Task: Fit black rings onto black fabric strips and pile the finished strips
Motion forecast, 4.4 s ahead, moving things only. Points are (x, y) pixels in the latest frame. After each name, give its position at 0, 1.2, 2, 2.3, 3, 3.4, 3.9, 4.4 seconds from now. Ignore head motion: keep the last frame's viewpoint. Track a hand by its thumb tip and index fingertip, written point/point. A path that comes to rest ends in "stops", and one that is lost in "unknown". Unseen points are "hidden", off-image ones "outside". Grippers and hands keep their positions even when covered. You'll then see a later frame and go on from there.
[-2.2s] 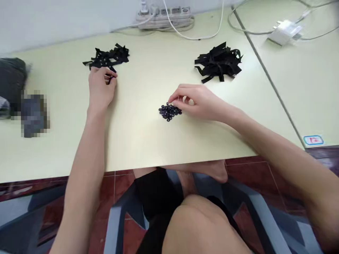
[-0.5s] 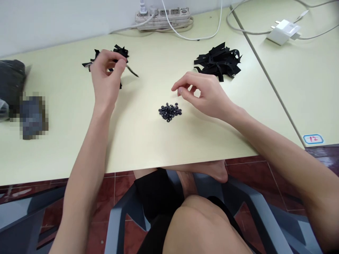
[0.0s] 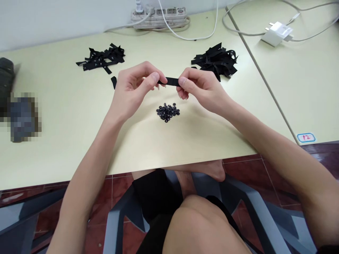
black fabric strip: (169, 81) (162, 92) (166, 96) (167, 96) (168, 96) (169, 96) (165, 87) (164, 86)
left hand: (165, 72)/(162, 87) (180, 89)/(171, 100) (177, 95)/(173, 104) (177, 94)/(173, 103) (183, 94)/(173, 105) (184, 94)/(175, 105) (174, 83)/(167, 95) (170, 83)/(165, 95)
right hand: (176, 80)/(179, 93) (169, 90)/(176, 96) (176, 93)/(173, 96) (174, 91)/(173, 94) (171, 96)/(177, 99) (169, 93)/(178, 99) (170, 90)/(175, 97) (173, 100)/(168, 105)

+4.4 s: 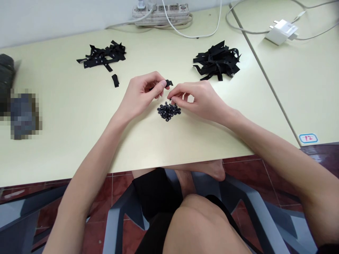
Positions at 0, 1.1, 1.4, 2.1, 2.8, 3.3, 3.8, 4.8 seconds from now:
black fabric strip: (166, 84) (170, 96) (170, 96) (177, 93) hidden hidden hidden hidden
black fabric strip: (115, 80) (115, 80) (115, 80) (115, 80) (115, 80) (106, 79) (98, 78) (167, 98)
left hand: (172, 82)/(166, 93) (174, 97)/(170, 105) (172, 97)/(169, 105) (172, 94)/(170, 96) (171, 97)/(179, 100) (129, 72)/(110, 67) (116, 71)/(106, 75) (178, 86)/(170, 71)
right hand: (174, 99)/(169, 104) (172, 95)/(171, 96) (170, 97)/(171, 95) (170, 95)/(174, 95) (222, 44)/(222, 39) (196, 70)/(199, 67) (189, 74)/(190, 78) (169, 98)/(171, 93)

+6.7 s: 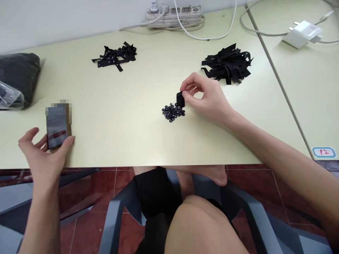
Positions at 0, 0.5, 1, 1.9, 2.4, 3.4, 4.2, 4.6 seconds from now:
black fabric strip: (180, 99) (181, 100) (181, 100) (176, 88) (173, 87) (178, 94) (179, 97) (168, 82)
right hand: (178, 96)/(182, 93) (179, 95)/(182, 94) (176, 92)/(182, 91) (178, 90)/(184, 85) (180, 90)/(187, 89) (187, 92)/(183, 96) (178, 91)/(185, 101) (176, 97)/(181, 105)

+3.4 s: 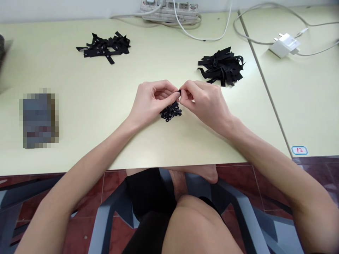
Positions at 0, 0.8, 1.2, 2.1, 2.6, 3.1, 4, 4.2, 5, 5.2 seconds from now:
black fabric strip: (179, 93) (181, 96) (170, 79) (178, 99) (172, 99) (172, 98) hidden hidden hidden hidden
black fabric strip: (110, 59) (110, 59) (110, 59) (110, 59) (110, 59) (110, 59) (110, 59) (115, 61) (129, 65) (136, 68)
left hand: (188, 95)/(179, 98) (188, 97)/(181, 99) (183, 79)/(170, 83) (177, 101)/(174, 104) (174, 100)/(173, 103) (174, 101)/(173, 101) (162, 87)/(162, 90) (135, 73)/(129, 58) (129, 72)/(125, 70) (131, 73)/(129, 74)
right hand: (184, 91)/(180, 96) (177, 90)/(183, 101) (174, 96)/(178, 105) (175, 98)/(175, 98) (174, 100)/(176, 102) (173, 100)/(178, 102) (243, 38)/(247, 40) (235, 43)/(235, 41) (207, 69)/(198, 71) (202, 77)/(194, 81)

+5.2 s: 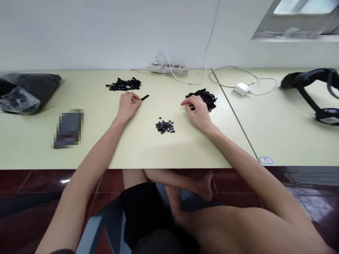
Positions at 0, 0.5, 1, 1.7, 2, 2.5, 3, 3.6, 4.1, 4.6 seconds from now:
black fabric strip: (144, 98) (152, 100) (161, 108) (163, 111) (165, 108) (150, 103) (159, 100) (164, 103) (169, 107) (169, 107)
left hand: (140, 101)/(139, 101) (156, 104)/(152, 103) (164, 111)/(163, 113) (169, 113)/(167, 108) (167, 111)/(166, 110) (164, 105)/(162, 106) (165, 108)/(165, 109) (170, 111)/(170, 112) (174, 113)/(173, 114) (174, 113)/(173, 114)
right hand: (187, 105)/(181, 108) (181, 106)/(176, 109) (167, 112)/(166, 110) (170, 112)/(172, 110) (173, 109)/(173, 107) (164, 108)/(165, 109) (165, 110)/(171, 110) (172, 110)/(171, 114) (174, 112)/(173, 117) (174, 113)/(175, 118)

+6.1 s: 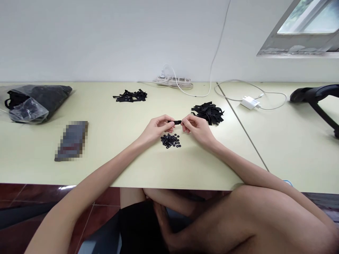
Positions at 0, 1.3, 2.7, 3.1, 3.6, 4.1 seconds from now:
black fabric strip: (177, 122) (176, 129) hidden hidden hidden hidden
black fabric strip: hidden hidden hidden hidden (145, 105) (185, 118)
left hand: (177, 123)/(174, 124) (174, 129)/(175, 131) (146, 112)/(142, 103) (138, 104)/(139, 102) (146, 97)/(146, 99) (184, 114)/(180, 112)
right hand: (182, 119)/(183, 127) (177, 130)/(175, 130) (212, 107)/(209, 105) (207, 108)/(202, 109) (198, 111)/(194, 112) (187, 117)/(186, 122)

